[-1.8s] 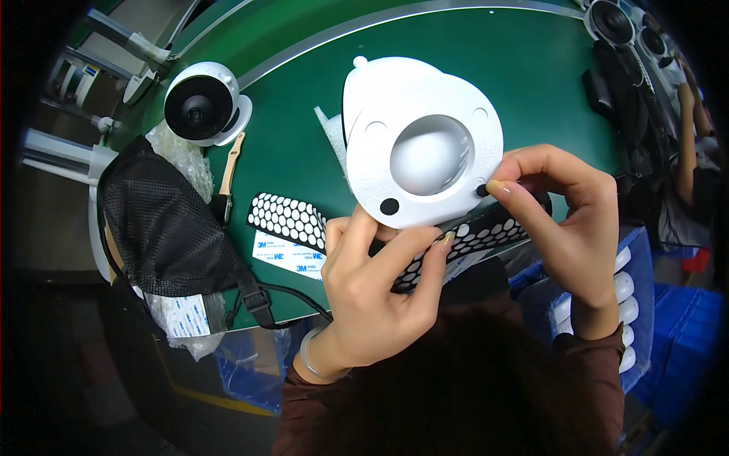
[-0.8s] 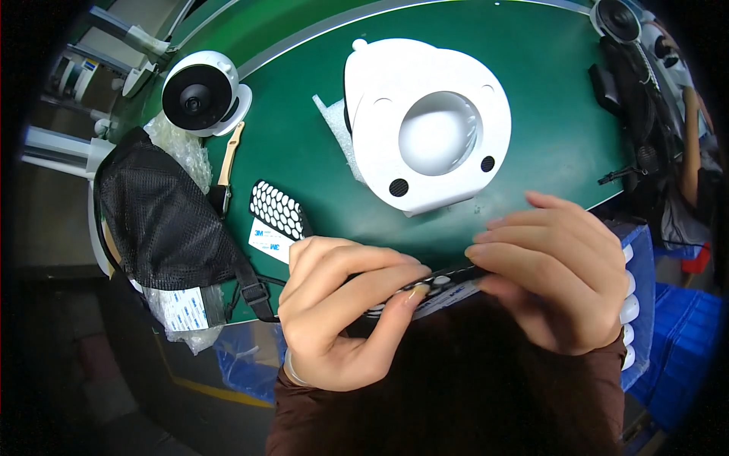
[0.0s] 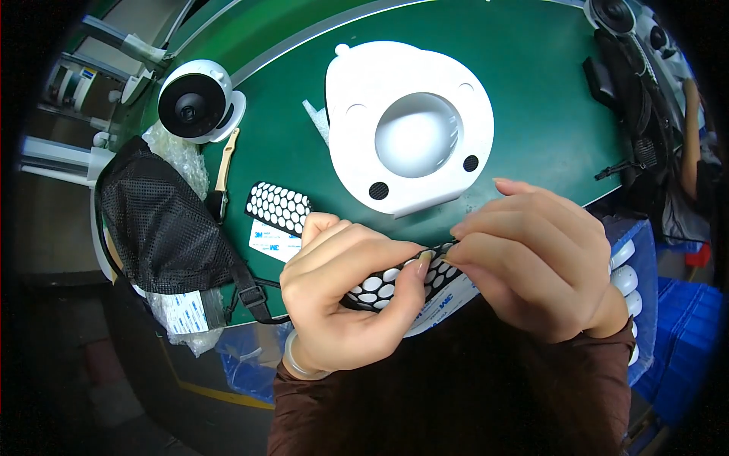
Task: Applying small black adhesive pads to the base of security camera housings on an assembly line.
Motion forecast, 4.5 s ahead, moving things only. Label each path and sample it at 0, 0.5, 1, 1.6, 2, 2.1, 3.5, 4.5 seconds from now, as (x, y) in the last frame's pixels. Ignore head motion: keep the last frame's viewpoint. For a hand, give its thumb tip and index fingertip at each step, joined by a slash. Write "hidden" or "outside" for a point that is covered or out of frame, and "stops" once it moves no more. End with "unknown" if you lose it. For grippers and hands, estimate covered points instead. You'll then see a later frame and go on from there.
long 3M adhesive pad sheet: (412, 283) (422, 244) (428, 245) (417, 263) (416, 278) stops
left hand: (409, 260)/(412, 256) (381, 244)/(380, 228) (401, 240)/(402, 220) (383, 257)/(383, 237) (379, 275)/(401, 247) (389, 272)/(410, 247) (393, 260)/(398, 253) (394, 256)/(399, 249)
right hand: (462, 253)/(466, 246) (504, 221)/(501, 202) (481, 90)/(479, 87) (519, 82)/(516, 42) (473, 253)/(462, 229) (474, 253)/(465, 235) (460, 248)/(455, 239) (460, 240)/(453, 232)

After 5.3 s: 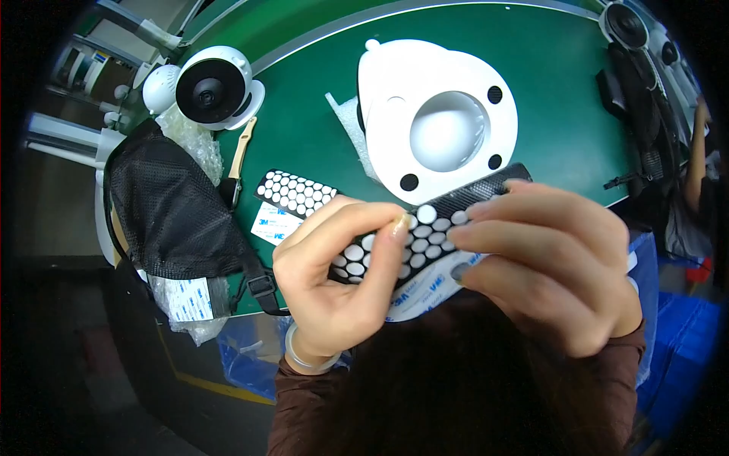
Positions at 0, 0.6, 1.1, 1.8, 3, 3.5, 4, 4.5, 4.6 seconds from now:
white camera housing: (436, 121) (430, 116) (434, 118) (490, 68) outside stops
white camera housing: (163, 88) (163, 88) (163, 88) (163, 88) (255, 14) (293, 2) (419, 116) stops
long 3M adhesive pad sheet: (424, 251) (453, 233) (457, 234) (417, 245) (381, 269) (379, 267) (437, 246) (446, 269) (454, 271)
left hand: (398, 232)/(399, 222) (432, 216)/(435, 206) (432, 217)/(438, 203) (379, 221)/(382, 206) (349, 258)/(351, 244) (351, 251)/(353, 238) (416, 231)/(418, 216) (425, 250)/(429, 232) (433, 250)/(437, 234)
right hand: (483, 260)/(487, 265) (428, 101)/(439, 91) (432, 103)/(443, 93) outside/(467, 3) (273, 36)/outside outside (377, 58)/(399, 62) (490, 237)/(493, 225) (489, 237)/(494, 225)

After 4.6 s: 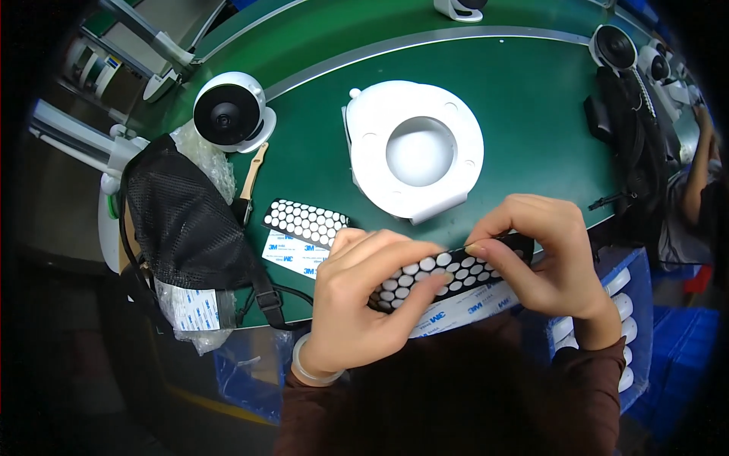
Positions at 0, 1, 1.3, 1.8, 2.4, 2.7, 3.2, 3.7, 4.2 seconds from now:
long 3M adhesive pad sheet: (444, 285) (428, 292) (423, 274) (420, 258) (421, 259) (426, 262) stops
small black adhesive pad: hidden hidden (418, 203) (406, 199) (402, 205) (407, 207) stops
left hand: (426, 268)/(429, 254) (414, 269)/(411, 260) (403, 246)/(400, 234) (406, 234)/(405, 220) (405, 236)/(403, 221) (408, 240)/(409, 227) (410, 241)/(409, 232) stops
right hand: (474, 255)/(479, 244) (461, 255)/(458, 246) (449, 198)/(444, 190) (434, 188)/(432, 182) (431, 195)/(426, 182) (434, 212)/(424, 199) (435, 212)/(423, 199) (433, 217)/(427, 206) (434, 216)/(428, 204)

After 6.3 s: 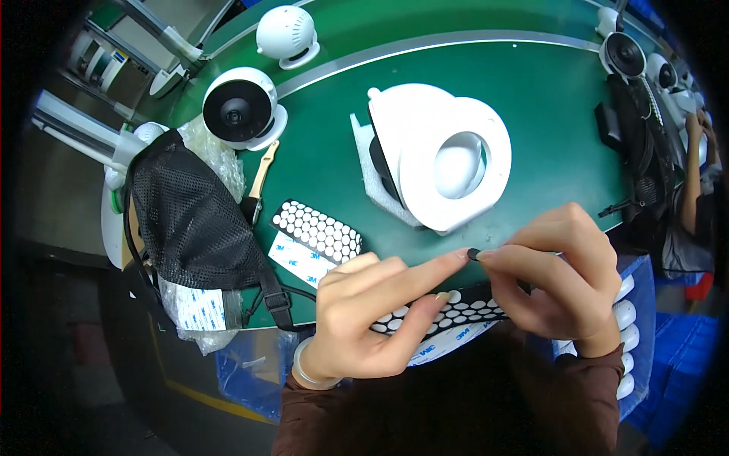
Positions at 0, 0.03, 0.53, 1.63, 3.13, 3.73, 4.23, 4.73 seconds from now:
white camera housing: (439, 156) (439, 156) (439, 156) (435, 152) (438, 153) (436, 156) (438, 156) (423, 153)
long 3M adhesive pad sheet: (444, 319) (449, 320) (458, 294) (449, 297) stops
small black adhesive pad: (474, 253) (476, 253) (470, 250) (440, 213) (454, 210) (456, 214) (446, 219) hidden
left hand: (429, 297)/(455, 251) (431, 296)/(458, 249) (420, 281)/(465, 232) (421, 227)/(421, 211) (434, 232)/(440, 208) (436, 234)/(440, 216) (429, 237)/(432, 229) (395, 223)/(403, 214)
right hand: (503, 258)/(494, 257) (509, 256)/(501, 254) (492, 280)/(490, 256) (461, 209)/(464, 205) (480, 222)/(470, 201) (474, 224)/(478, 208) (456, 227)/(463, 213) (462, 244)/(468, 239)

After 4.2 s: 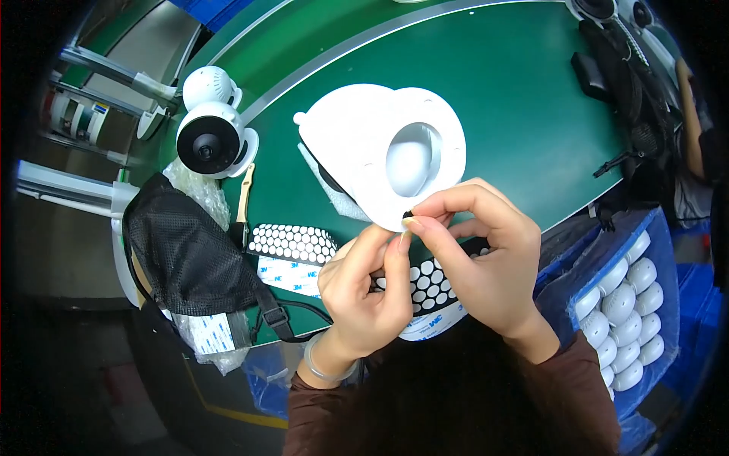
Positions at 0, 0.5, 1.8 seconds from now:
white camera housing: (384, 153) (371, 152) (369, 151)
small black adhesive pad: (408, 215) hidden (377, 216)
left hand: (399, 235)/(401, 226) (358, 228)/(366, 217) (382, 231)/(369, 210)
right hand: (421, 222)/(424, 207) (423, 241)/(423, 236) (411, 199)/(417, 183)

